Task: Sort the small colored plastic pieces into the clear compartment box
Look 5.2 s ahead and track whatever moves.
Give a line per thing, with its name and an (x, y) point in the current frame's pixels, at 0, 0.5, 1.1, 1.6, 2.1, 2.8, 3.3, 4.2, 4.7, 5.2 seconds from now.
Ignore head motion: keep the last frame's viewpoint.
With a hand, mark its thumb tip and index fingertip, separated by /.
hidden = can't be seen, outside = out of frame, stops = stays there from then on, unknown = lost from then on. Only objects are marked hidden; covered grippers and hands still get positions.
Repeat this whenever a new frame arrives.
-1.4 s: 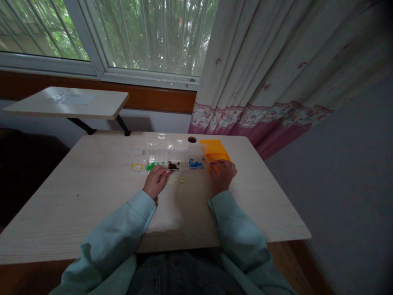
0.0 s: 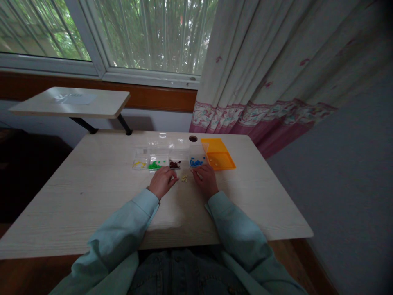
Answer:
small yellow plastic piece: hidden (179, 177) (179, 178) (176, 172) (177, 177) (208, 163) hidden hidden hidden hidden
left hand: (177, 179)/(175, 178) (179, 179)/(177, 178) (179, 179)/(177, 178) (174, 173)/(174, 172) (176, 176)/(179, 171) (172, 172)/(175, 168) (177, 175)/(177, 169) (177, 178)/(180, 171) (168, 170)/(171, 166) (172, 176)/(174, 174)
right hand: (193, 171)/(192, 171) (191, 173)/(190, 174) (191, 173)/(190, 174) (182, 180)/(179, 175) (180, 182)/(177, 178) (207, 164)/(207, 163) (211, 163)/(209, 160) (182, 181)/(178, 180) (217, 162)/(216, 164) (216, 162)/(215, 162)

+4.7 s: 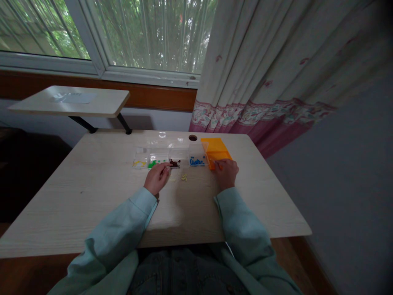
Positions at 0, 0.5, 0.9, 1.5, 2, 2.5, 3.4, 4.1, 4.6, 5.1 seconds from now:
small yellow plastic piece: hidden hidden hidden (176, 175) (181, 178) (181, 178) (217, 160) hidden hidden hidden
left hand: (168, 169)/(171, 165) (172, 175)/(173, 173) (174, 179)/(174, 177) (175, 176)/(173, 177) (179, 177)/(175, 181) (180, 178)/(177, 181) (171, 174)/(171, 175) (172, 177)/(169, 178) (174, 176)/(172, 178) (178, 176)/(176, 180)
right hand: (217, 161)/(216, 163) (216, 161)/(214, 161) (210, 163)/(209, 162) (190, 174)/(187, 172) (179, 183)/(179, 180) (181, 182)/(180, 181) (219, 161)/(217, 160) (212, 162)/(210, 162) (185, 179)/(183, 178) (179, 184)/(181, 182)

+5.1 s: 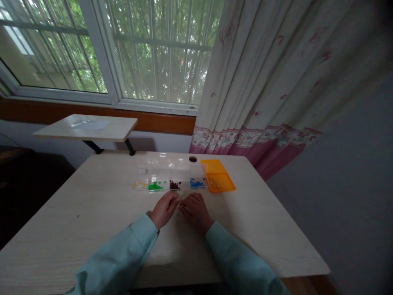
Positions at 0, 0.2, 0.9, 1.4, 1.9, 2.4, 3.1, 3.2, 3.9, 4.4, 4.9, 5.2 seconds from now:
small yellow plastic piece: (179, 202) (179, 201) (179, 200) (180, 201) (180, 201) (212, 182) hidden hidden hidden hidden hidden hidden
left hand: (178, 199)/(177, 203) (178, 199)/(176, 204) (178, 198)/(177, 203) (178, 199)/(178, 203) (179, 199)/(178, 201) (173, 194)/(175, 196) (174, 205)/(175, 197) (174, 206)/(174, 197) (175, 201)/(175, 200) (175, 200)/(175, 201) (175, 196)/(173, 198) (172, 191)/(171, 193)
right hand: (179, 208)/(181, 206) (180, 207)/(180, 206) (181, 205)/(178, 205) (181, 203)/(180, 209) (182, 204)/(180, 205) (213, 183)/(212, 182) (223, 182)/(221, 182) (223, 183)/(221, 183) (222, 184)/(220, 182) (223, 183)/(220, 180) (207, 185)/(205, 183) (207, 186)/(204, 183)

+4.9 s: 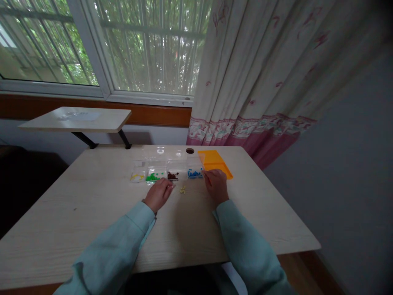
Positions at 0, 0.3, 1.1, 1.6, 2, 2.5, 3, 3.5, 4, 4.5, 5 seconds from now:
small yellow plastic piece: (174, 185) (174, 185) (175, 186) (175, 185) (181, 187) (180, 186) (183, 187) (183, 186) (204, 172) (221, 168) (215, 173)
left hand: (173, 187)/(172, 189) (169, 181)/(169, 184) (174, 182)/(172, 184) (174, 183)/(173, 186) (178, 186)/(176, 186) (180, 188)/(179, 183) (181, 187)/(180, 184) (180, 186)/(181, 186) (166, 178)/(168, 180) stops
right hand: (205, 175)/(203, 173) (204, 176)/(201, 173) (195, 180)/(192, 178) (187, 187)/(185, 185) (185, 190)/(182, 187) (183, 191)/(181, 188) (185, 189)/(182, 189) (184, 189)/(183, 189) (207, 172)/(206, 171) (223, 167)/(221, 167) (218, 171)/(216, 172)

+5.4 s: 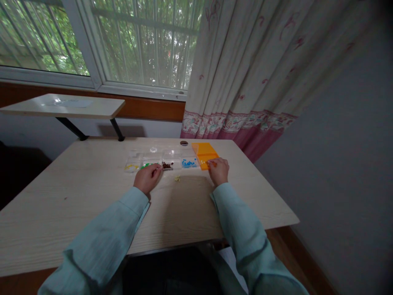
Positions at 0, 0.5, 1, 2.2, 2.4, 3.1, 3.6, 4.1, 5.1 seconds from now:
small yellow plastic piece: hidden hidden hidden (172, 172) (172, 174) (173, 174) (210, 161) hidden hidden
left hand: (162, 169)/(162, 170) (163, 177)/(164, 175) (165, 177)/(164, 177) (172, 169)/(170, 177) (173, 171)/(172, 178) (171, 171)/(171, 178) (161, 166)/(162, 173) (163, 168)/(163, 173) (176, 183)/(174, 177)
right hand: (210, 161)/(208, 162) (211, 158)/(210, 158) (209, 159)/(207, 159) (178, 177)/(173, 171) (176, 178)/(172, 174) (179, 176)/(175, 175) (212, 160)/(211, 161) (214, 161)/(213, 161) (215, 157)/(213, 157)

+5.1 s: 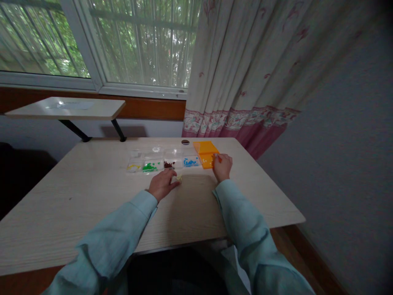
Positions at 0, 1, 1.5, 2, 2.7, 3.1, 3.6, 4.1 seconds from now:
left hand: (178, 182)/(176, 177) (177, 178)/(175, 179) (177, 181)/(175, 180) (175, 186)/(172, 181) (173, 175)/(172, 178) (173, 170)/(171, 176) stops
right hand: (217, 156)/(215, 155) (189, 164)/(187, 164) (186, 167)/(184, 168) (186, 167)/(184, 168) (186, 168)/(183, 169) (180, 173)/(177, 169) (178, 177)/(175, 174) (178, 177)/(176, 176)

